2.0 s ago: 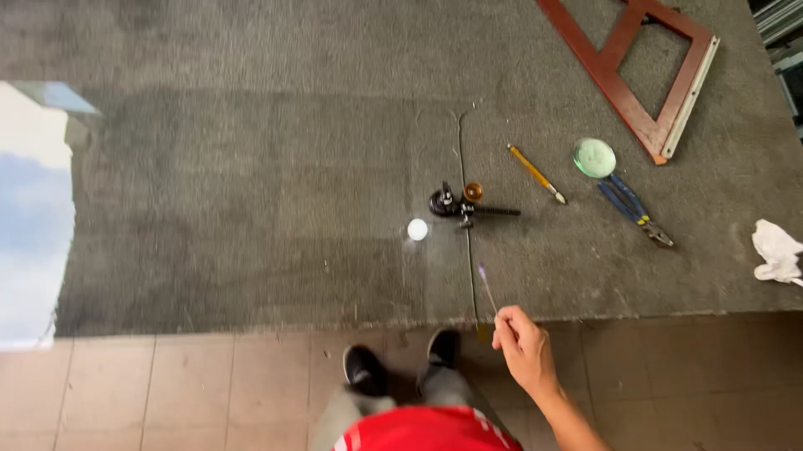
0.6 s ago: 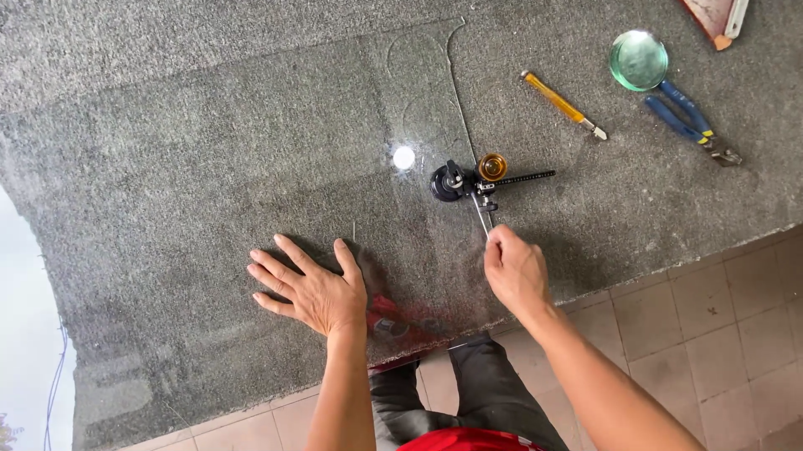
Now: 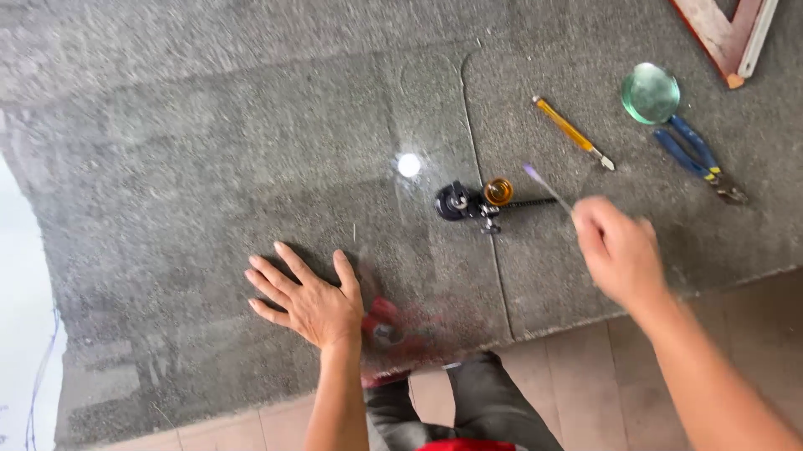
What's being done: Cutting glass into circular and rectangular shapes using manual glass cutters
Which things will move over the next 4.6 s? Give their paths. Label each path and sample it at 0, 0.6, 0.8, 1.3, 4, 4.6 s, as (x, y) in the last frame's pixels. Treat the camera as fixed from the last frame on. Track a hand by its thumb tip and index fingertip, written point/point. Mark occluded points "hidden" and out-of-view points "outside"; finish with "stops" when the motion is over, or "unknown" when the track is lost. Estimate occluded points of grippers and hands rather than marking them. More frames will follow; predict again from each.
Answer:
thin oil swab with purple tip: (550, 189) (498, 176) (469, 176) (489, 136) (365, 170) (365, 170)
black circle glass cutter with suction cup and orange cap: (483, 205) (483, 205) (483, 205) (483, 205) (485, 188) (442, 218)
right hand: (576, 221)/(571, 225) (540, 171)/(530, 172) (513, 154)/(492, 157) (532, 148)/(531, 167) (542, 193)/(544, 191) (427, 277)/(440, 291)

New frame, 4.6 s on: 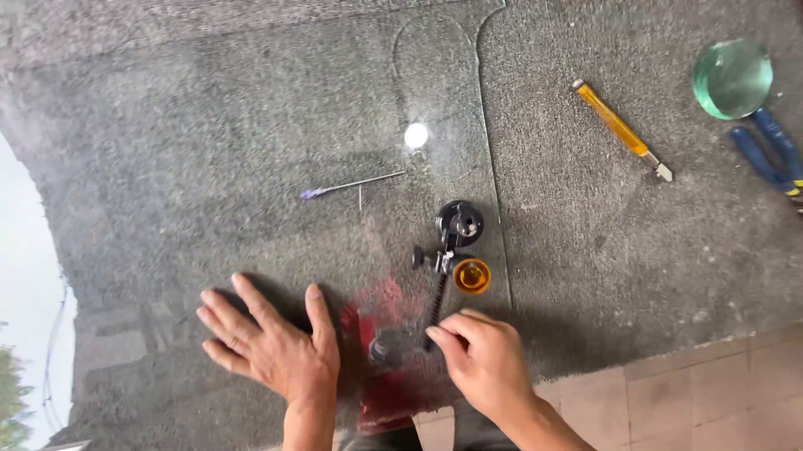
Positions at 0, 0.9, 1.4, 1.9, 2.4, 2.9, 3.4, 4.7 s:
black circle glass cutter with suction cup and orange cap: (452, 258) (430, 290) (459, 199) (503, 226) (501, 236) (475, 247) (488, 247) (372, 313)
yellow pen-style glass cutter: (621, 129) (621, 129) (621, 129) (621, 129) (621, 129) (621, 129) (621, 129) (510, 235)
left hand: (315, 288)/(234, 280) (268, 261)/(182, 257) (269, 262)/(182, 258) (273, 264)/(183, 258) (278, 266)/(190, 259) (475, 275)/(449, 208) (470, 262)/(464, 214) (401, 373)/(314, 344)
right hand: (430, 329)/(445, 347) (442, 278)/(407, 243) (437, 172)/(493, 122) (527, 226)/(582, 195) (522, 246)/(578, 221) (453, 241)/(460, 218) (475, 248)/(485, 225) (532, 249)/(542, 246)

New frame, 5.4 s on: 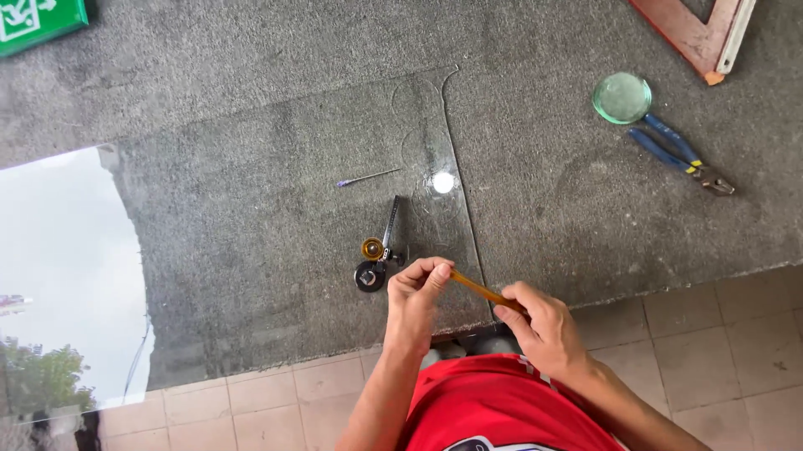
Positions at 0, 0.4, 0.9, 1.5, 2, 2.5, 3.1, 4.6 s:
black circle glass cutter with suction cup and orange cap: (380, 257) (380, 257) (378, 261) (467, 266) (475, 259) (469, 263) (472, 248) (480, 267)
yellow pen-style glass cutter: (487, 293) (536, 217) (559, 195) stops
left hand: (449, 267)/(452, 265) (398, 291)/(363, 278) (386, 281)/(354, 254) (446, 279)/(435, 241) (469, 269)/(442, 236) (454, 257)/(436, 238) (442, 259)/(441, 233) (443, 260)/(438, 236)
right hand: (500, 309)/(504, 302) (544, 234)/(548, 240) (423, 233)/(408, 219) (509, 263)/(511, 257) (533, 239)/(530, 236) (535, 252)/(535, 246) (526, 202)/(524, 198) (536, 252)/(535, 250)

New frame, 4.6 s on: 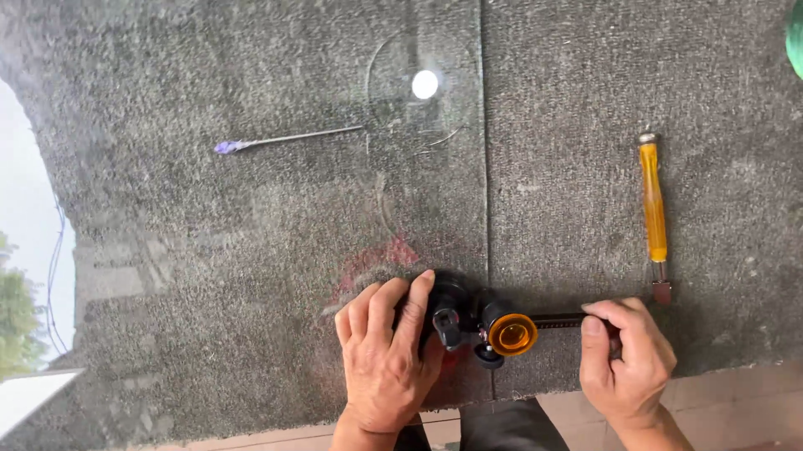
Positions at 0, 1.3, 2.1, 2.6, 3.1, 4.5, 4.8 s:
black circle glass cutter with suction cup and orange cap: (492, 326) (485, 323) (493, 320) (462, 334) (444, 321) hidden (490, 317)
left hand: (431, 319)/(428, 275) (418, 332)/(429, 273) (431, 332)/(435, 274) (437, 339)/(439, 277) (443, 336)/(436, 274) (406, 310)/(349, 302) (157, 307)/(87, 316)
right hand: (595, 317)/(591, 307) (594, 310)/(589, 299) (601, 309)/(599, 299) (445, 392)/(454, 349) (423, 358)/(454, 341) (651, 281)/(649, 265) (459, 250)/(454, 242)

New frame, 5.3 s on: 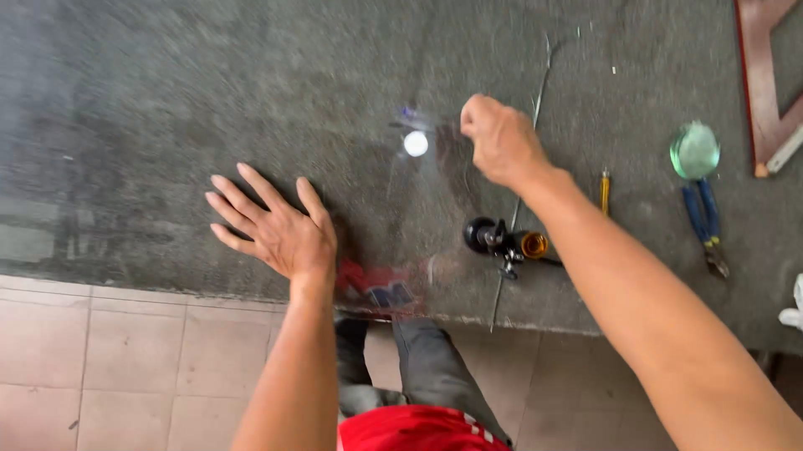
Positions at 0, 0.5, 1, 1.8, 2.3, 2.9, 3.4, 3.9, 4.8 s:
thin oil swab with purple tip: (433, 119) (518, 225) (536, 229) (481, 280) (483, 292) (546, 319) hidden hidden (534, 251)
left hand: (301, 180)/(243, 168) (311, 186)/(253, 171) (309, 184)/(251, 173) (314, 185)/(256, 169) (315, 184)/(255, 171) (508, 274)/(531, 242) outside (632, 449)/(648, 413) (369, 161)/(320, 127)
right hand: (474, 130)/(474, 133) (558, 222)/(543, 221) (580, 229)/(557, 226) (484, 315)/(482, 319) (494, 324)/(491, 331) (547, 359)/(536, 360) unknown

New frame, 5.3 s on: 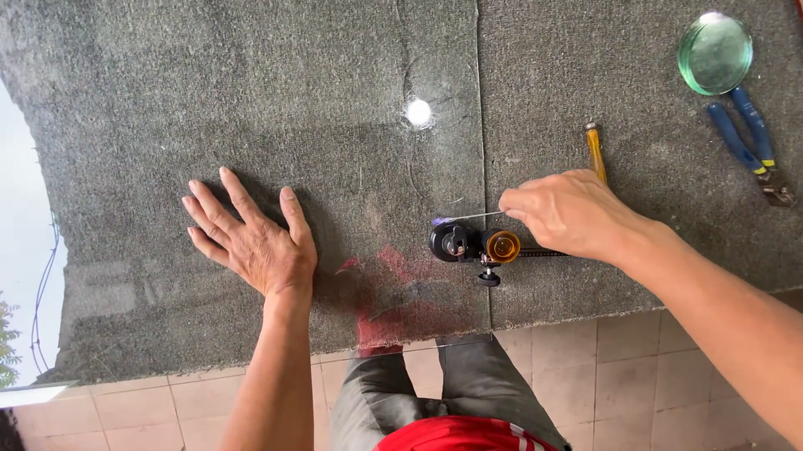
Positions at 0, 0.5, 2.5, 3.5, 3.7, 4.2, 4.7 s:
thin oil swab with purple tip: (468, 217) (368, 223) (353, 223) stops
black circle glass cutter with suction cup and orange cap: (486, 249) (486, 249) (475, 258) (413, 259) (403, 271) (384, 254) (482, 207)
left hand: (288, 191)/(221, 170) (286, 187)/(222, 168) (344, 161)/(331, 185) (347, 211)/(258, 157) (360, 222)/(272, 151) (269, 192)/(184, 180) (329, 194)/(223, 160)
right hand: (514, 198)/(500, 205) (377, 266)/(383, 255) (531, 251)/(543, 243) (413, 271)/(427, 267) (409, 281)/(397, 244) (381, 248)/(359, 228) (500, 181)/(550, 153)

